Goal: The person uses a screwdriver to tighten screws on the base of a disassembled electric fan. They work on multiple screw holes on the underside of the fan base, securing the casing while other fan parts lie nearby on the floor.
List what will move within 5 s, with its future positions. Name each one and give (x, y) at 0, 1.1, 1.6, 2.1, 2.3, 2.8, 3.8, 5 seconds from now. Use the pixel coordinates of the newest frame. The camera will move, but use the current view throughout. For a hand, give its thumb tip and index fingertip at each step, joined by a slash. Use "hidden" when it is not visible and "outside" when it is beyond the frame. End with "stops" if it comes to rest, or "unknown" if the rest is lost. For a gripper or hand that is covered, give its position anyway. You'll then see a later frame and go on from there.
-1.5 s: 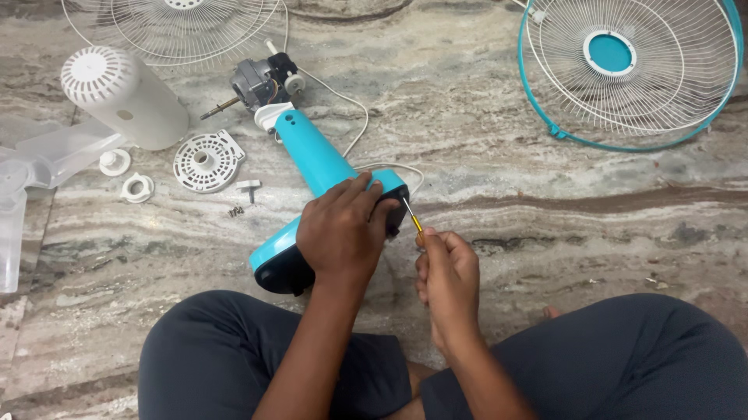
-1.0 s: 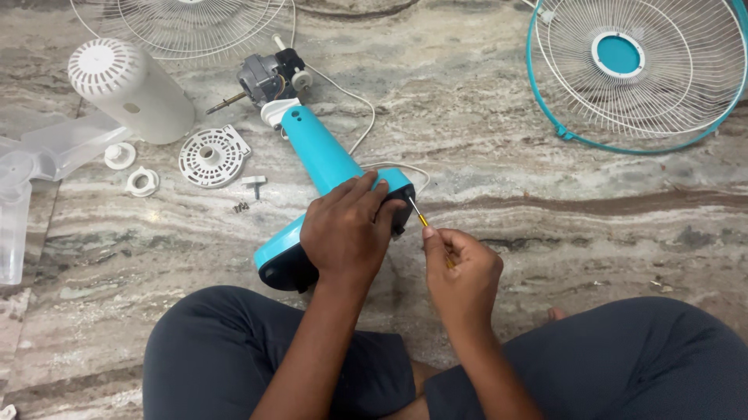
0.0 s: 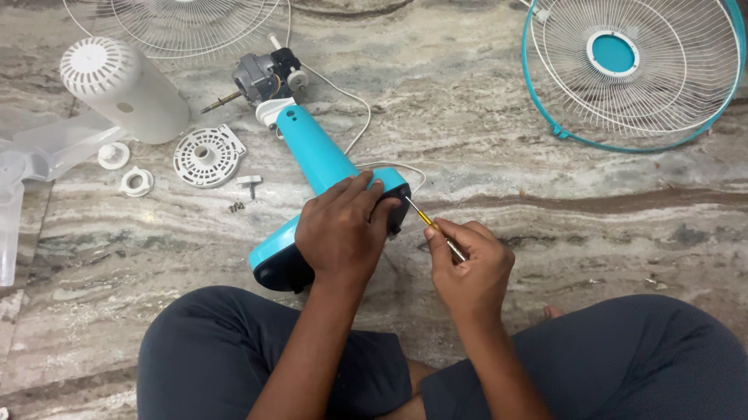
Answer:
yellow-handled screwdriver: (430, 224) (428, 234) (423, 224) (438, 226) (435, 227) (447, 233) (409, 277) (399, 257)
turquoise fan stand with motor: (328, 173) (329, 173) (327, 169) (329, 171) (331, 170) (332, 176) (333, 190) (339, 203)
left hand: (390, 201)/(378, 186) (390, 200)/(378, 187) (392, 198)/(378, 185) (399, 196)/(377, 187) (404, 195)/(378, 184) (291, 157)/(291, 175) (302, 204)/(314, 210) (294, 154)/(303, 148)
right hand: (430, 228)/(436, 216) (419, 232)/(429, 226) (429, 227)/(421, 231) (442, 236)/(438, 236) (439, 237)/(434, 236) (437, 245)/(430, 230) (376, 281)/(394, 253) (311, 261)/(368, 228)

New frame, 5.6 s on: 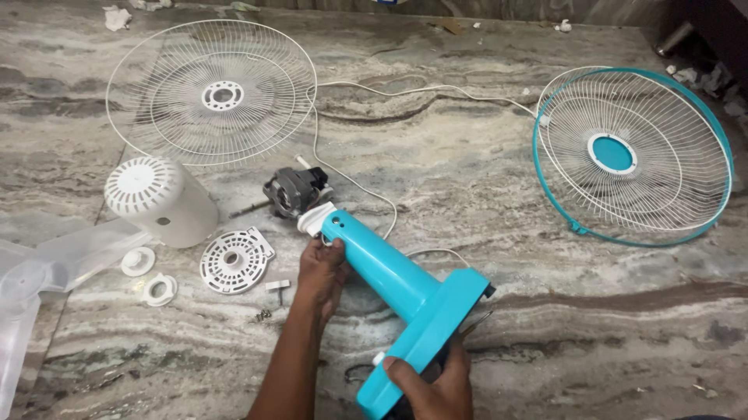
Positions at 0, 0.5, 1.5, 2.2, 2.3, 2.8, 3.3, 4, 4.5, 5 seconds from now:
yellow-handled screwdriver: (464, 333) (551, 296) (620, 271) (423, 307) (424, 307) (441, 303) (464, 266) (450, 272) (445, 275) (442, 279)
turquoise fan stand with motor: (400, 283) (457, 285) (501, 305) stops
small white wing screw: (278, 287) (278, 287) (278, 287) (278, 272) (275, 276) (275, 257) (404, 284) (416, 280) stops
left hand: (340, 239)/(338, 230) (391, 268)/(379, 254) (434, 313)/(436, 324) (283, 284)/(273, 261) (283, 283)/(272, 266) (285, 253)/(274, 246) (403, 290)/(405, 274) (412, 286)/(414, 272) (405, 291)/(413, 274) (415, 290)/(414, 270)
right hand: (393, 364)/(418, 322) (510, 354)/(519, 319) (586, 293)/(592, 273) (430, 326)/(415, 307) (426, 324)/(416, 309) (427, 312)/(428, 300) (433, 269)/(430, 260) (429, 282)/(428, 274) (429, 286)/(427, 279) (431, 288)/(422, 283)

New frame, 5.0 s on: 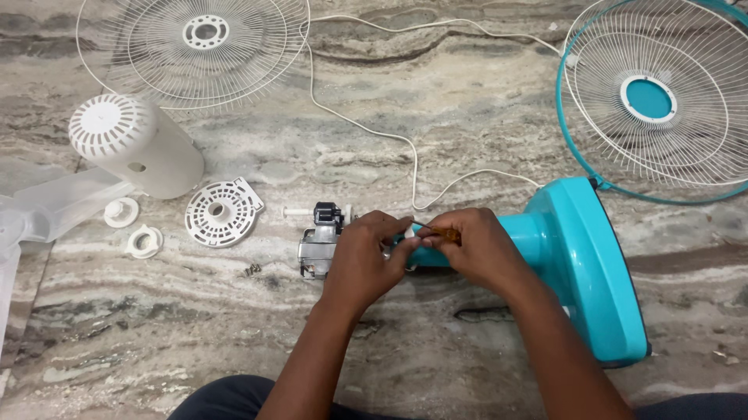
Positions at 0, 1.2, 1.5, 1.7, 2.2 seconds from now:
yellow-handled screwdriver: (443, 232) (446, 222) (442, 226) (440, 215) (446, 233)
right hand: (431, 243)/(421, 237) (428, 233)/(426, 213) (425, 246)/(426, 232) (425, 231)/(431, 207) (444, 244)/(442, 222)

